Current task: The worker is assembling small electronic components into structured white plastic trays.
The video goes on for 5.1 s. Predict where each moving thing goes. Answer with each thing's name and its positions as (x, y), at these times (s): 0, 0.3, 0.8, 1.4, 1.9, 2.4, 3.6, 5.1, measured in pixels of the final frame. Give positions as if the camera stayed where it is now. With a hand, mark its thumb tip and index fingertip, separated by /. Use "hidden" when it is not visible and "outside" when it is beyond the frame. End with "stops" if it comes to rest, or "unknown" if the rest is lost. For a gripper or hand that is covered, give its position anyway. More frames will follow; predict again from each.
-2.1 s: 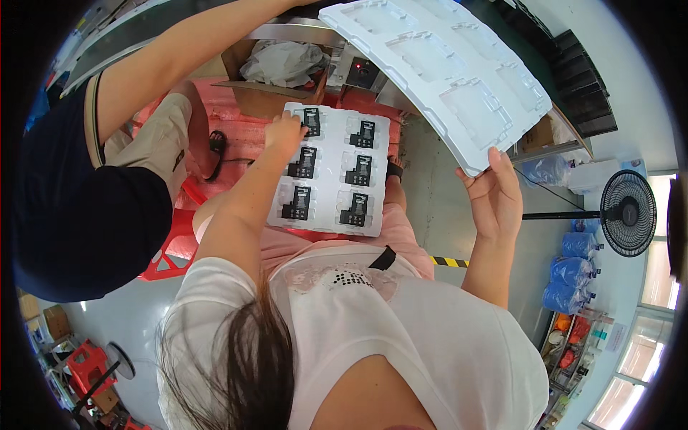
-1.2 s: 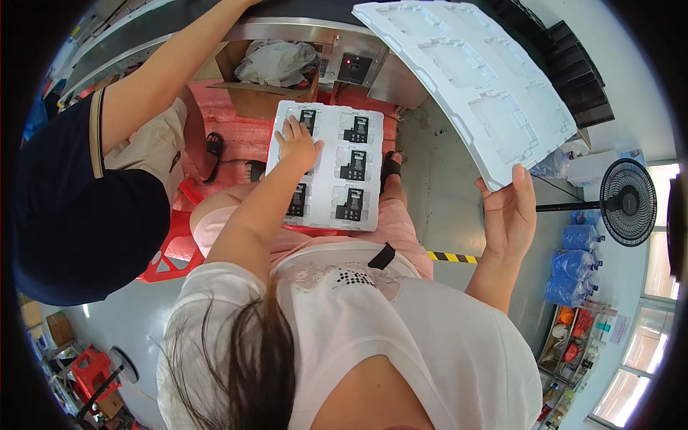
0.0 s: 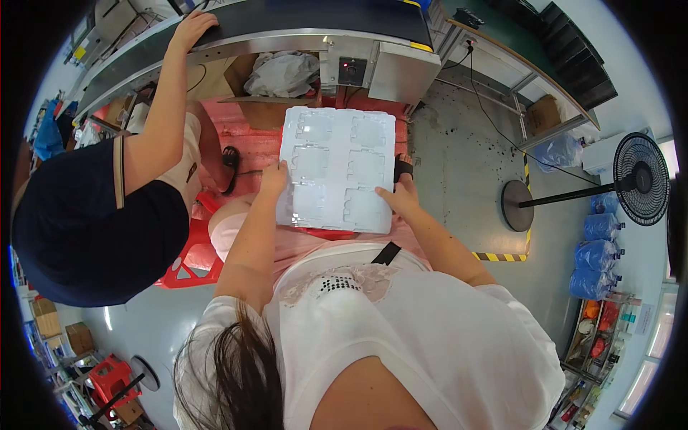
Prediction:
black L-shaped battery: hidden (215, 24) (215, 24) (285, 13) (346, 15) (342, 12) (359, 130) (358, 127)
black L-shaped battery: hidden hidden hidden hidden (170, 21) hidden (307, 123) (306, 129)
left hand: (284, 160)/(284, 166) (280, 167)/(278, 171) (280, 170)/(277, 173) (279, 182)/(275, 190) (282, 186)/(278, 191) (282, 186)/(277, 187) (312, 142)/(297, 126) (273, 11)/(273, 3)
right hand: (378, 189)/(398, 185) (373, 187)/(391, 191) (380, 191)/(387, 197) (376, 190)/(388, 187) (342, 4)/outside (324, 21)/(342, 3) (363, 145)/(356, 131) (365, 1)/(392, 2)

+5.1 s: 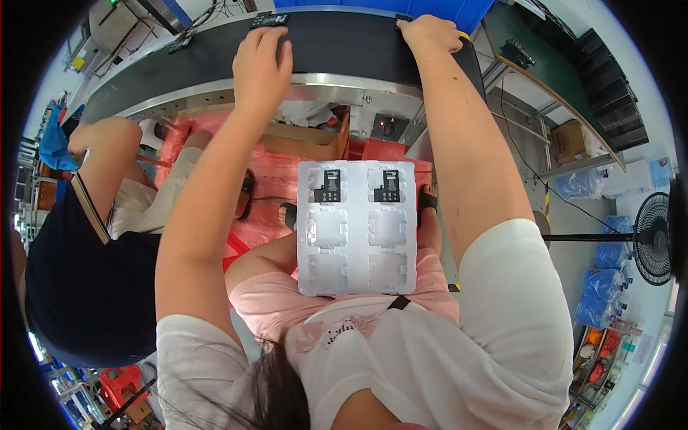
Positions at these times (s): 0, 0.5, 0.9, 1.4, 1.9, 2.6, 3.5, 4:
black L-shaped battery: (404, 20) (392, 160) (391, 219) (383, 227) stops
black L-shaped battery: (270, 20) (292, 106) (310, 168) (328, 227) stops
black L-shaped battery: hidden hidden hidden hidden hidden hidden (432, 51) (384, 271)
left hand: (286, 43)/(284, 30) (305, 14)/(325, 11) unknown
right hand: (401, 24)/(432, 27) (392, 165)/(383, 147) (391, 220)/(384, 205) (386, 220)/(383, 204) (388, 221)/(385, 207) (421, 122)/(432, 96) (452, 32)/(450, 33) (392, 263)/(388, 253)

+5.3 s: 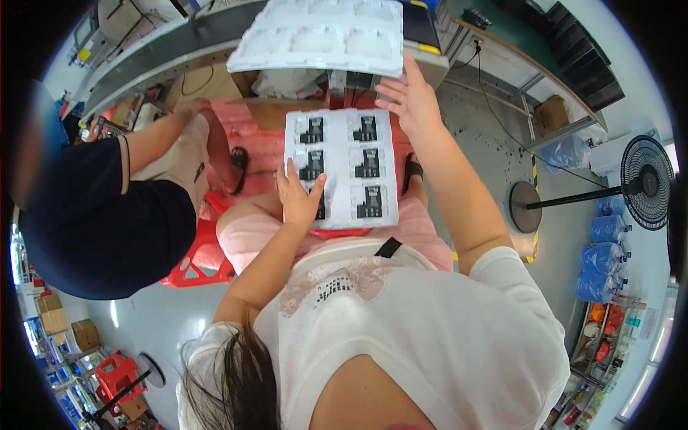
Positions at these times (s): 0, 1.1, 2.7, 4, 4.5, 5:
white plastic six-slot tray: (325, 34) (339, 170) stops
black L-shaped battery: hidden hidden (478, 27) (309, 129) (325, 123) (321, 124)
left hand: (324, 178)/(288, 159) (290, 166)/(287, 168) (284, 187)/(271, 186) (299, 167)/(289, 149) (318, 142)/(315, 123) (320, 130)/(314, 115)
right hand: (401, 64)/(396, 64) (388, 185)/(404, 189) (471, 24)/(481, 24) (328, 128)/(312, 127) (373, 138)/(356, 139) (374, 134)/(358, 134)

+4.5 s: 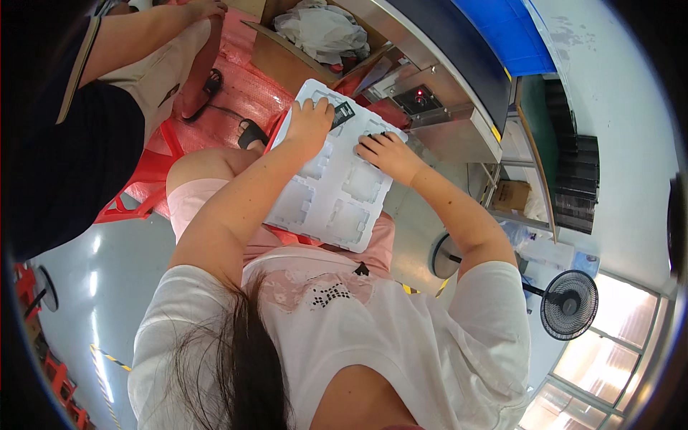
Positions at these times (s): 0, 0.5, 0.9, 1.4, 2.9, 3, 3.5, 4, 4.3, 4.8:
black L-shaped battery: hidden hidden hidden hidden (361, 178) (361, 178) (361, 178) (366, 179) (373, 189) (396, 208)
black L-shaped battery: hidden hidden hidden hidden (335, 211) (348, 216) (351, 229) stops
left hand: (318, 128)/(327, 106) (327, 115)/(330, 95) (318, 118)/(328, 96) (288, 146)/(289, 124) (288, 201)/(287, 167) (286, 196)/(277, 158) (280, 194)/(252, 158) (277, 198)/(252, 163) (276, 197)/(252, 161) (274, 203)/(251, 165)
right hand: (376, 158)/(361, 150) (379, 154)/(364, 146) (385, 157)/(368, 138) (318, 166)/(295, 161) (338, 221)/(316, 207) (345, 232)/(327, 216) (350, 215)/(356, 196) (339, 171)/(368, 165) (354, 167)/(378, 166) (356, 132)/(375, 131)

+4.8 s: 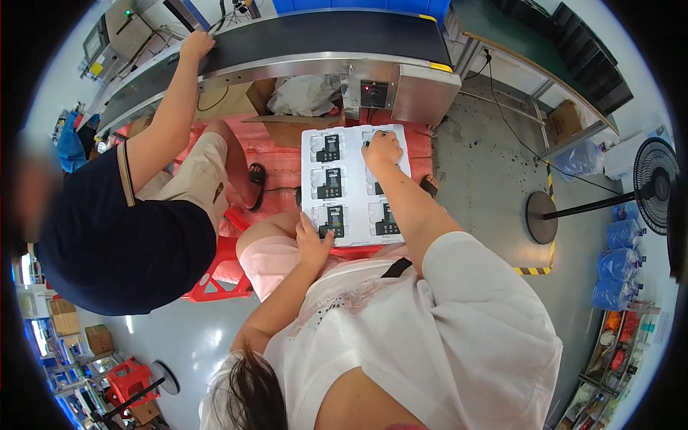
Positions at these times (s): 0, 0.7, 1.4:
right hand: (365, 148)/(380, 138) (366, 145)/(369, 142) (394, 174)/(397, 160)

